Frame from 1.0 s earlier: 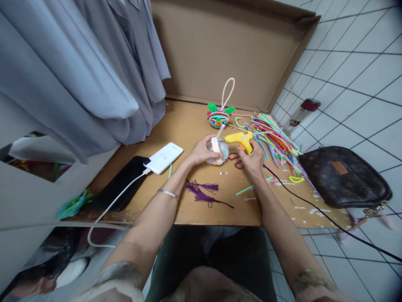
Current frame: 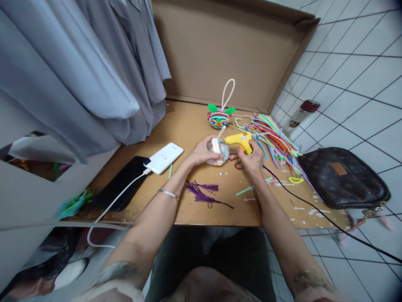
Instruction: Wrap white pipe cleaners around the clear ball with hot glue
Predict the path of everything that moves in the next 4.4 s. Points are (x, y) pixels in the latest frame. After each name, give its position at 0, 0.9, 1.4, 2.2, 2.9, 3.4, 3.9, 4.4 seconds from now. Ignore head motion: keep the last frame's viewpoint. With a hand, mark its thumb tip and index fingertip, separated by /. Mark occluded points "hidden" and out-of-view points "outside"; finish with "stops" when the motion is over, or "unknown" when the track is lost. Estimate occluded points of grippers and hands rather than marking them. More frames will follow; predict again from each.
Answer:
yellow hot glue gun: (241, 139) (241, 139) (241, 139) (241, 139) (241, 139) (241, 139) (241, 139) (243, 151)
right hand: (239, 148)/(242, 148) (239, 148)/(244, 146) (238, 148)/(243, 147) (239, 148)/(243, 147) (239, 148)/(245, 146) (239, 148)/(245, 147) (239, 147)/(244, 147) (241, 155)/(247, 157)

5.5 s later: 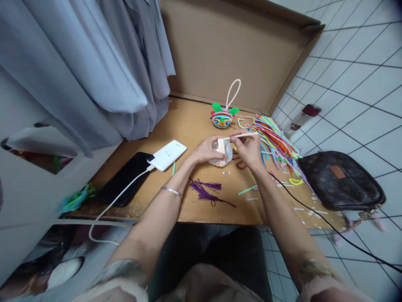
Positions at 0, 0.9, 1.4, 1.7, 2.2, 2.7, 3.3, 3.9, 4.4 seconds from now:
white pipe cleaner: (240, 136) (241, 141) (240, 143) (240, 146) (237, 149) (238, 152) (240, 152) (242, 150) (238, 154)
right hand: (231, 138)/(229, 138) (230, 142)/(226, 142) (228, 144)/(225, 145) (227, 145)/(224, 147) (226, 147)/(223, 149) (228, 148)/(224, 150) (227, 148)/(225, 150) (229, 147)/(227, 147) (228, 149)/(225, 151)

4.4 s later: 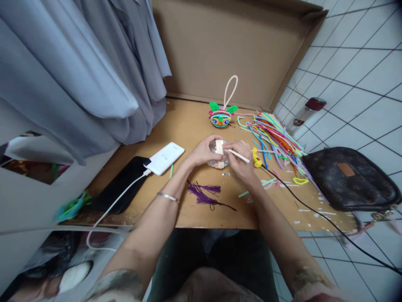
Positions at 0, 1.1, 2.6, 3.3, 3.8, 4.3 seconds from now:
clear ball: (219, 154) (220, 154) (225, 161) (214, 145) (216, 148) (217, 150)
yellow hot glue gun: (256, 157) (256, 157) (256, 157) (243, 150) (251, 143) hidden
white pipe cleaner: (236, 154) (236, 156) (223, 149) (211, 133) stops
left hand: (223, 159)/(222, 141) (223, 158)/(224, 143) (225, 170)/(226, 149) (220, 150)/(211, 133) (221, 152)/(214, 135) (221, 154)/(215, 138)
right hand: (226, 150)/(223, 152) (226, 151)/(223, 152) (231, 145)/(226, 147) (252, 146)/(257, 148) (248, 150)/(253, 151) unknown

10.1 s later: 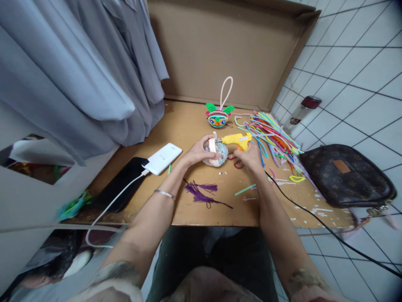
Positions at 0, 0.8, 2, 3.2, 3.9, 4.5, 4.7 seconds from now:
yellow hot glue gun: (239, 139) hidden (248, 155) stops
white pipe cleaner: (215, 136) (215, 135) (230, 151) (227, 153) stops

